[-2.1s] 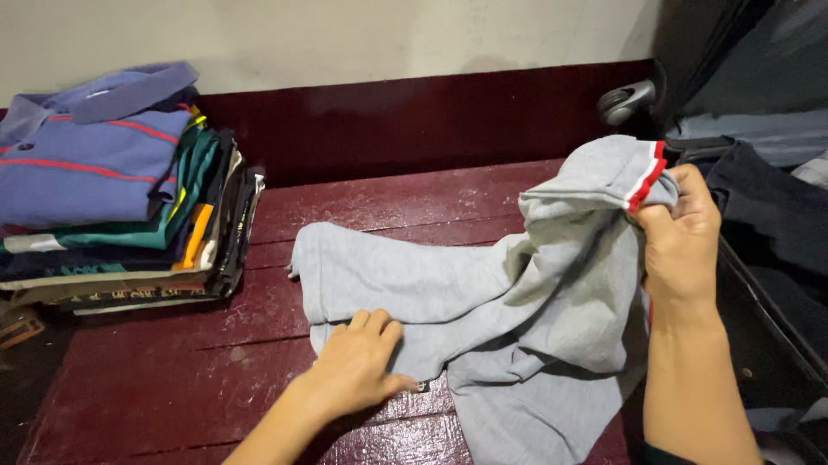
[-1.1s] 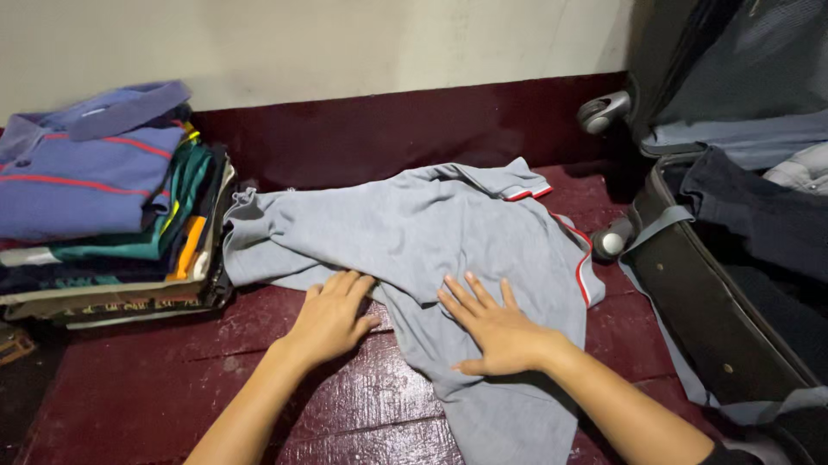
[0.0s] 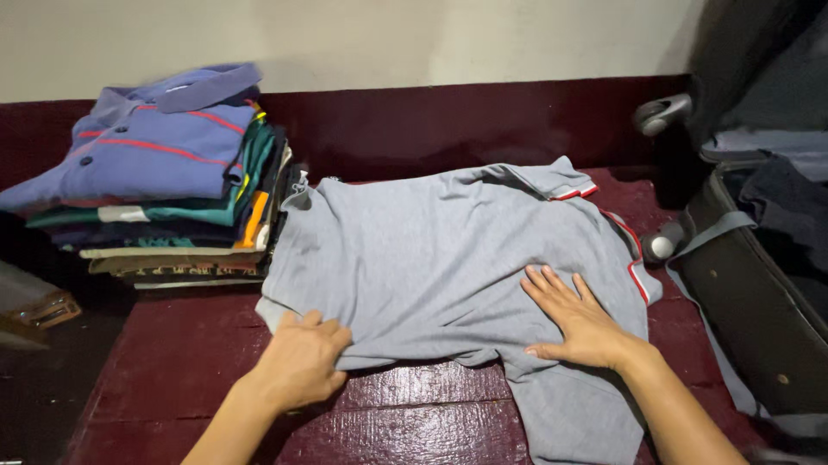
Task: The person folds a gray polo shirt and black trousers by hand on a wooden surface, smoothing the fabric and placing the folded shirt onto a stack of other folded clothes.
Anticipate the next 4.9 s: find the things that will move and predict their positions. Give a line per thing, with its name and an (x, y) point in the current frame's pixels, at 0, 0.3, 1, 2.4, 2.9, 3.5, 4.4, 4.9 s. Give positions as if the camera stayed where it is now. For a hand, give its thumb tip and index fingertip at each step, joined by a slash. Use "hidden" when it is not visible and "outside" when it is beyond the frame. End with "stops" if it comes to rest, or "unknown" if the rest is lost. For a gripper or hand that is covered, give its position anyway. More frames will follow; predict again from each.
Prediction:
gray polo shirt with red trim: (459, 278) (460, 276) (458, 333) (440, 332) (434, 302) (444, 302) (455, 308) (459, 311)
left hand: (338, 379)/(343, 347) (247, 379)/(253, 345) (333, 382)/(331, 364) (373, 312)/(364, 293) (578, 256)/(609, 230) (571, 230)/(576, 218) (575, 261)/(574, 237) (576, 257)/(566, 222)
right hand: (529, 354)/(521, 278) (526, 358)/(520, 279) outside/(533, 392) (617, 264)/(619, 259) (627, 250)/(628, 259) (634, 272)/(634, 263) (714, 308)/(700, 305) (665, 335)/(720, 323)

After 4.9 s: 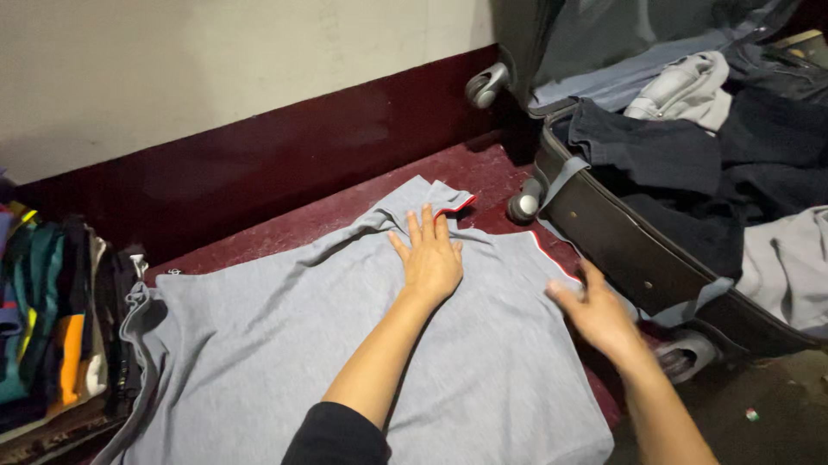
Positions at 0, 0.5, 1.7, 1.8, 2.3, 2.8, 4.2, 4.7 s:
gray polo shirt with red trim: (369, 342) (376, 339) (358, 341) (357, 337) (348, 354) (334, 361) (363, 370) (364, 361)
left hand: (459, 246)/(438, 214) (415, 175)/(391, 120) (274, 301)/(243, 269) (279, 342)/(255, 303) outside outside outside/(171, 451) outside/(171, 452)
right hand: (552, 290)/(586, 261) (499, 305)/(488, 277) (434, 263)/(440, 226) (453, 288)/(464, 244) (482, 393)/(466, 341) (456, 415)/(455, 405) (537, 259)/(565, 247) (546, 228)/(562, 252)

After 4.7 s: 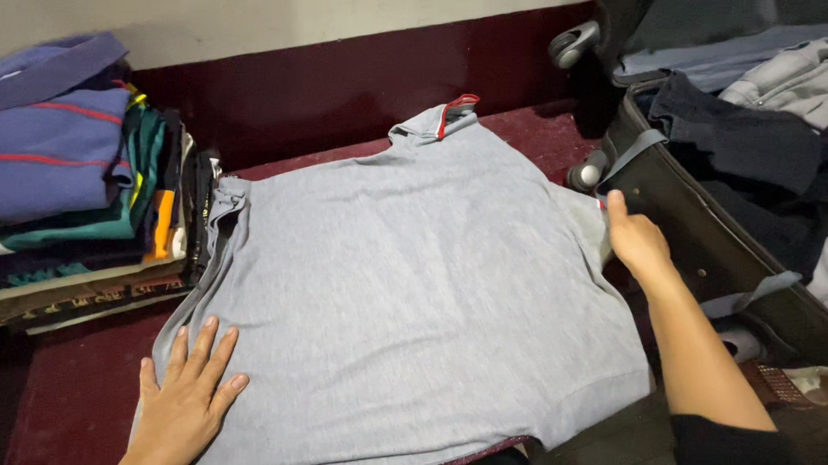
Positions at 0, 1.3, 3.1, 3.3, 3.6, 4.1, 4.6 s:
gray polo shirt with red trim: (408, 291) (400, 292) (386, 296) (395, 296) (398, 257) (394, 265) (398, 266)
left hand: (244, 380)/(235, 327) (286, 309)/(266, 270) unknown
right hand: (609, 202)/(618, 231) (517, 236)/(521, 200) (591, 382)/(593, 374) (589, 360)/(596, 358) (546, 215)/(543, 217) (559, 231)/(560, 228) (574, 231)/(577, 240)

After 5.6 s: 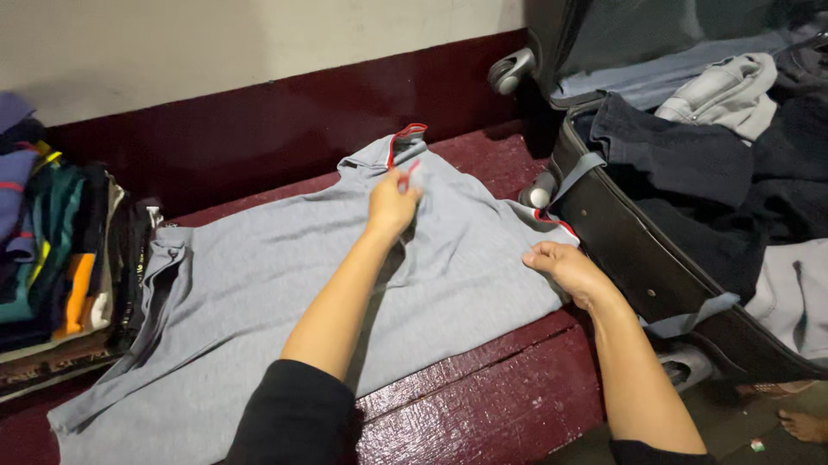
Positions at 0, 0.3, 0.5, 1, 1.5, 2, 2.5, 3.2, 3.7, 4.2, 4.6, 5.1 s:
gray polo shirt with red trim: (356, 297) (358, 297) (359, 297) (355, 293) (353, 301) (369, 324) (342, 351) (354, 350) (349, 349) (342, 363) (341, 351) (353, 332)
left hand: (427, 193)/(410, 183) (471, 289)/(482, 274) (488, 329)/(494, 295) (355, 384)/(353, 326) outside/(134, 430) outside (68, 453)/(49, 443) (90, 424)/(70, 438) (73, 435)/(51, 432) outside/(172, 439) (243, 454)/(232, 397) (390, 204)/(367, 173)
right hand: (524, 259)/(527, 268) (528, 258)/(526, 265) (537, 253)/(530, 259) (559, 288)/(564, 284) (567, 294)/(575, 283) (595, 307)/(594, 296) (449, 355)/(445, 313) (444, 370)/(433, 320) (442, 368)/(431, 318) (440, 393)/(432, 334) (480, 362)/(493, 307) (492, 244)/(505, 238)

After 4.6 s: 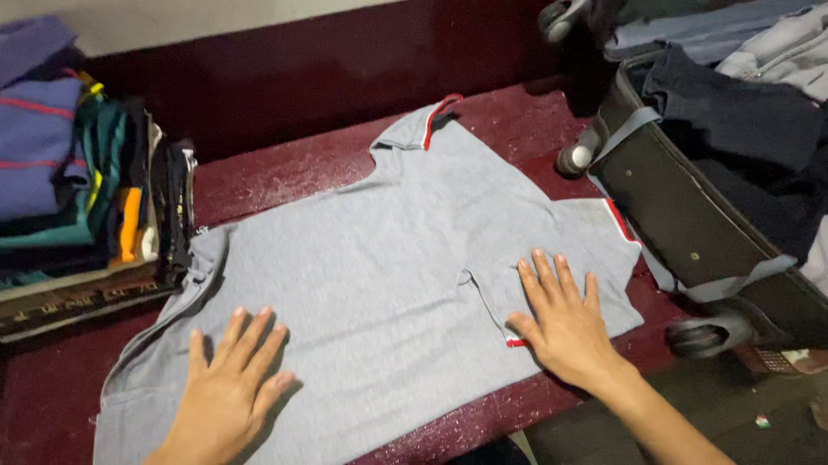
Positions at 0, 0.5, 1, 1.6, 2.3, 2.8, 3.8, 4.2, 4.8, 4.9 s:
gray polo shirt with red trim: (382, 291) (389, 276) (427, 256) (424, 308) (382, 340) (416, 341) (401, 348) (411, 340) (378, 349) (377, 349)
left hand: (290, 377)/(279, 325) (434, 150)/(411, 118) (424, 71)/(419, 67) (534, 238)/(548, 220) (481, 332)/(504, 284) (234, 340)/(237, 317) (95, 443)/(96, 422) (83, 365)/(69, 358) (268, 361)/(245, 328) (356, 367)/(358, 327)
right hand: (514, 310)/(530, 258) (528, 200)/(541, 196) (553, 203)/(546, 186) (548, 199)/(543, 193) (551, 178)/(543, 172) (498, 253)/(486, 212) (462, 313)/(405, 298) (462, 312)/(408, 295) (522, 283)/(503, 266) (538, 285)/(520, 275)

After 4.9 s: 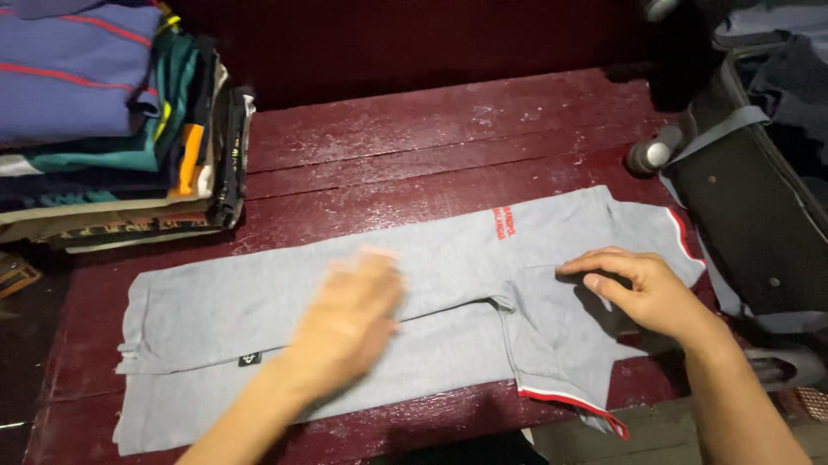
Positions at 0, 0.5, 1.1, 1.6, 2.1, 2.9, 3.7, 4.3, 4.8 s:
gray polo shirt with red trim: (408, 316) (408, 313) (408, 310) (408, 312) (414, 306) (425, 313) (441, 317) (496, 309) (488, 304)
left hand: (385, 330)/(392, 292) (546, 325)/(552, 315) (532, 245)/(523, 243) (502, 275)/(471, 216) (488, 267)/(473, 210) (342, 314)/(315, 270) (182, 345)/(148, 332) (329, 306)/(310, 275) (328, 307)/(306, 265)
right hand: (586, 282)/(568, 268) (620, 280)/(584, 277) (665, 226)/(589, 246) (601, 264)/(604, 267) (613, 302)/(612, 278) (552, 290)/(544, 245) (367, 357)/(349, 330) (382, 302)/(378, 287) (402, 300)/(394, 286)

